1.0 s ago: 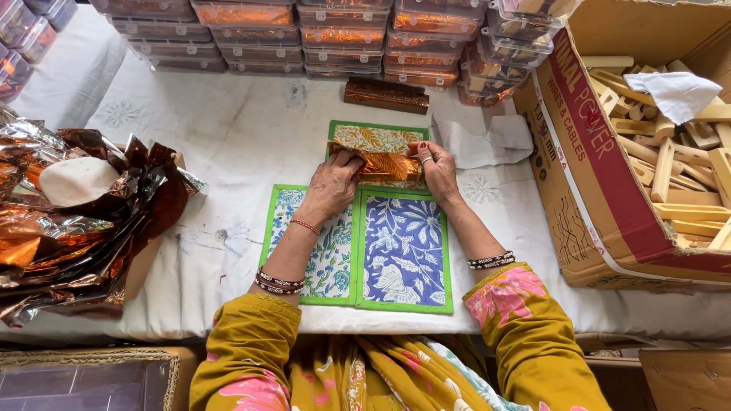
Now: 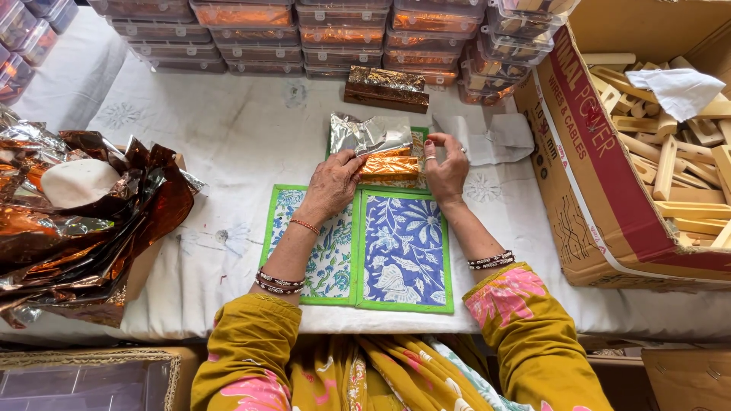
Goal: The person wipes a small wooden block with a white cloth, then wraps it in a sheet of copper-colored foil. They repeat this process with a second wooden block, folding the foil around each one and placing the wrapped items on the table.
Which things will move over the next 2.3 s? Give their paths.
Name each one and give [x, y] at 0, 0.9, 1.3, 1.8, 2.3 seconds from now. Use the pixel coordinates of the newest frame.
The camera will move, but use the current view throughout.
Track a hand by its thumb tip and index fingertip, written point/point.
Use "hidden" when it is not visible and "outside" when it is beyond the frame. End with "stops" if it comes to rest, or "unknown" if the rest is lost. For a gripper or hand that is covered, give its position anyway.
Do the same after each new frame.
right hand: [429, 142]/[430, 139] [398, 166]/[395, 160] [398, 157]/[398, 158] [399, 167]/[398, 153] [398, 164]/[395, 156]

